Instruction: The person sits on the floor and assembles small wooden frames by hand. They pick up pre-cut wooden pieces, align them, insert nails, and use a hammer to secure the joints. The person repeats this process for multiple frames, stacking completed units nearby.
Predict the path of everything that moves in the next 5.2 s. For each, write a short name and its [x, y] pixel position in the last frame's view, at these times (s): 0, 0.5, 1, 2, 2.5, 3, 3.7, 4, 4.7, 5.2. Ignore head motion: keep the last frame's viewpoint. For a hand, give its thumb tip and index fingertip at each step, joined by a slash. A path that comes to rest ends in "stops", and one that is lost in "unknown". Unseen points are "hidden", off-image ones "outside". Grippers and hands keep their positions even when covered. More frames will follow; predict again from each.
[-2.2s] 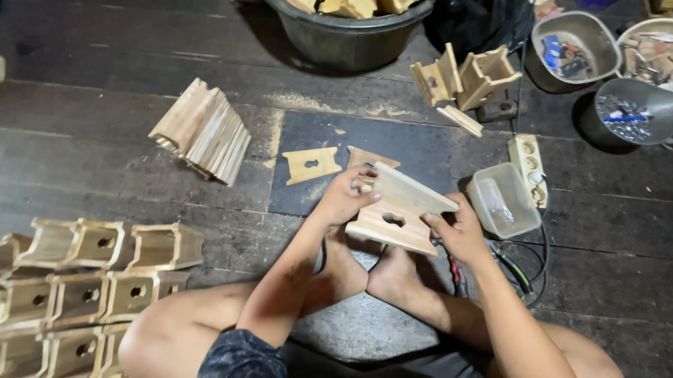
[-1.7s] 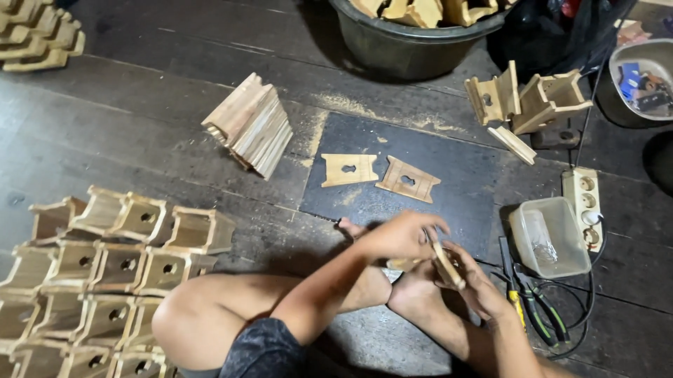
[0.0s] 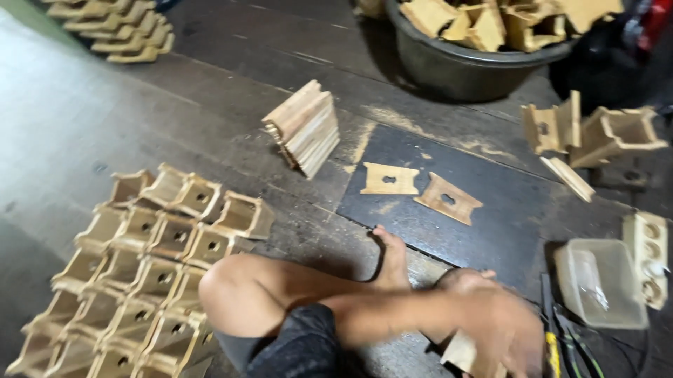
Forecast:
L-shaped wooden frame assembly with keyhole panel: hidden hidden [502, 339] [524, 340] [509, 324] [501, 312] [494, 265] [487, 251] [438, 228] [451, 229]
plain wooden side panel: [293, 109] [310, 102] [383, 146] [463, 216] [443, 239] [434, 241] [425, 243] [432, 247] [418, 228] [420, 216]
left hand: [518, 344]/[523, 336] [318, 120]/[303, 95] [370, 179]/[372, 127] [441, 249]/[456, 207] [417, 224]/[449, 224] [450, 228]/[442, 232] [410, 234]/[423, 226] [423, 242]/[425, 234] [425, 243]/[427, 218] [420, 237]/[421, 224]

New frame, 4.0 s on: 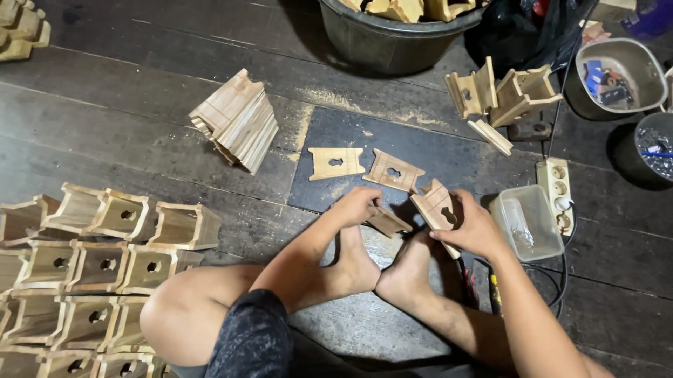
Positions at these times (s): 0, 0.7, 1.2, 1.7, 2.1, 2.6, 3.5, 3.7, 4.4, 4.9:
L-shaped wooden frame assembly with keyhole panel: [437, 213] [389, 200] [402, 199] [406, 198] [400, 198] [401, 197] [401, 198] [402, 196] [406, 198] [407, 198]
plain wooden side panel: [387, 219] [370, 204] [370, 192] [370, 192] [370, 192] hidden hidden hidden hidden hidden
left hand: [378, 216]/[379, 208] [380, 217]/[378, 193] [374, 212]/[373, 199] [370, 212]/[370, 205] [368, 212]/[369, 209] [371, 211]/[371, 200] [371, 212]/[368, 210] [370, 213]/[368, 210] [398, 219]/[402, 203] [403, 216]/[407, 200]
right hand: [428, 235]/[452, 191] [399, 221]/[394, 184] [423, 225]/[430, 214] [427, 218]/[434, 211] [430, 220]/[431, 212] [429, 221]/[431, 210] [428, 223]/[430, 215] stops

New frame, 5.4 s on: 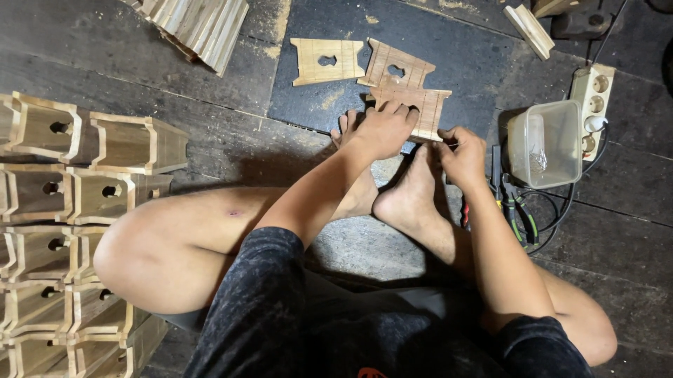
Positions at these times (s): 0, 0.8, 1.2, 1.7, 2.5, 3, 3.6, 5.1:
right hand: [435, 143]/[441, 137] [436, 143]/[441, 134] [437, 143]/[441, 133] [435, 143]/[441, 136] [435, 142]/[441, 136] [533, 125]/[532, 118] [535, 160]/[526, 150] [454, 141]/[461, 136]

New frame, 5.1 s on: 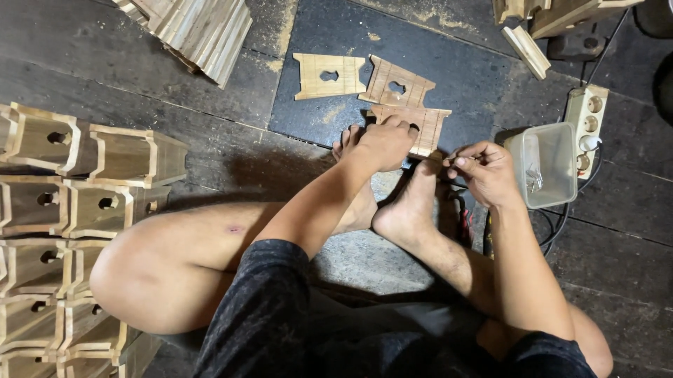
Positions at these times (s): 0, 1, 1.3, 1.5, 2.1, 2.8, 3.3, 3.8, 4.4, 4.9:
left hand: [402, 150]/[409, 136] [398, 150]/[409, 136] [397, 150]/[404, 137] [396, 154]/[401, 138] [396, 148]/[399, 136] [391, 149]/[403, 137] [387, 152]/[402, 141] [397, 152]/[403, 137] stops
right hand: [456, 161]/[463, 155] [464, 144]/[465, 135] [471, 160]/[473, 148] [487, 169]/[492, 158] [493, 155]/[498, 136] [523, 176]/[521, 174] [533, 171]/[535, 161] [439, 153]/[434, 138] [431, 152]/[430, 148] [431, 156]/[429, 155]

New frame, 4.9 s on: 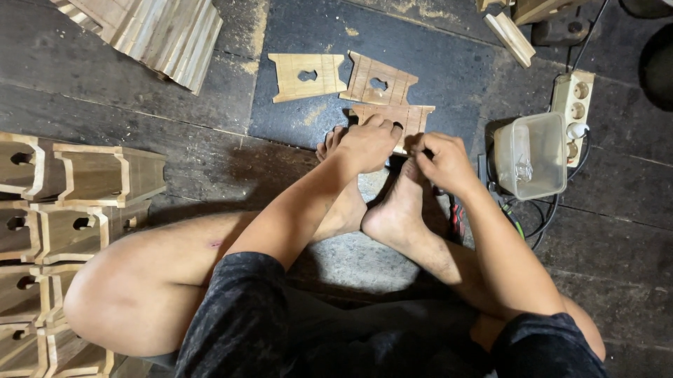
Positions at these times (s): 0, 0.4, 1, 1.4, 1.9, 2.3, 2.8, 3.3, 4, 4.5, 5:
claw hammer with red and black handle: [456, 215] [456, 215] [456, 215] [459, 201] [470, 196] [468, 177] [449, 175] [438, 172] [464, 175] [450, 173] [434, 173]
left hand: [388, 152]/[393, 132] [388, 147]/[394, 132] [388, 143]/[395, 131] [387, 146]/[394, 132] [386, 147]/[394, 132] [379, 146]/[395, 133] [383, 148]/[394, 134] [384, 148]/[396, 133] [383, 147]/[395, 132] [395, 139]/[400, 131] [395, 129]/[401, 131]
right hand: [419, 152]/[417, 151] [421, 149]/[420, 147] [417, 153]/[417, 152] [441, 211]/[463, 201] [461, 207]/[467, 201] [451, 201]/[469, 162] [442, 193]/[446, 174] [436, 192]/[441, 173] [444, 197]/[458, 172] [441, 192]/[446, 180] [427, 199]/[431, 183]

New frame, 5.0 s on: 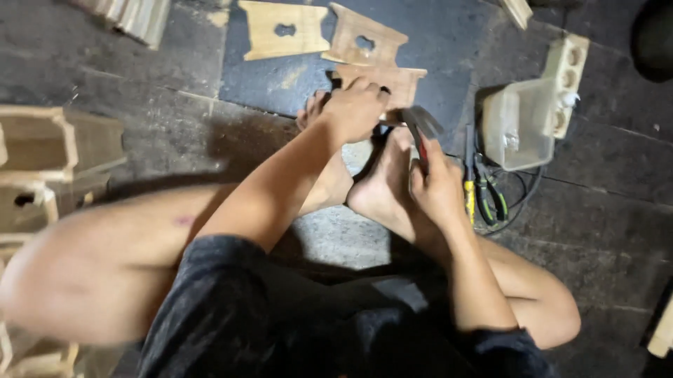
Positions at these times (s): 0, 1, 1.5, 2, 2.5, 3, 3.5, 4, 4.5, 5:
L-shaped wooden frame assembly with keyhole panel: [384, 92] [386, 87] [376, 75] [376, 87] [381, 84] [384, 80] [383, 78] stops
claw hammer with red and black handle: [422, 139] [414, 142] [420, 143] [437, 165] stops
small metal nail: hidden hidden hidden hidden hidden [540, 115] [378, 99] [377, 93] [371, 97] [365, 94]
left hand: [382, 90]/[387, 92] [381, 93]/[387, 86] [374, 104]/[380, 94] [332, 108]/[346, 75] [338, 104]/[336, 94] [339, 103]/[342, 93] [346, 104]/[341, 95] [349, 103]/[348, 94] stops
right hand: [414, 167]/[420, 150] [414, 160]/[415, 153] [419, 159]/[428, 138] [499, 136]/[500, 126] [510, 131]/[509, 129] [526, 122]/[534, 111] [380, 92]/[381, 85] [384, 89]/[376, 86] [376, 99]/[379, 77] [373, 93]/[372, 89]

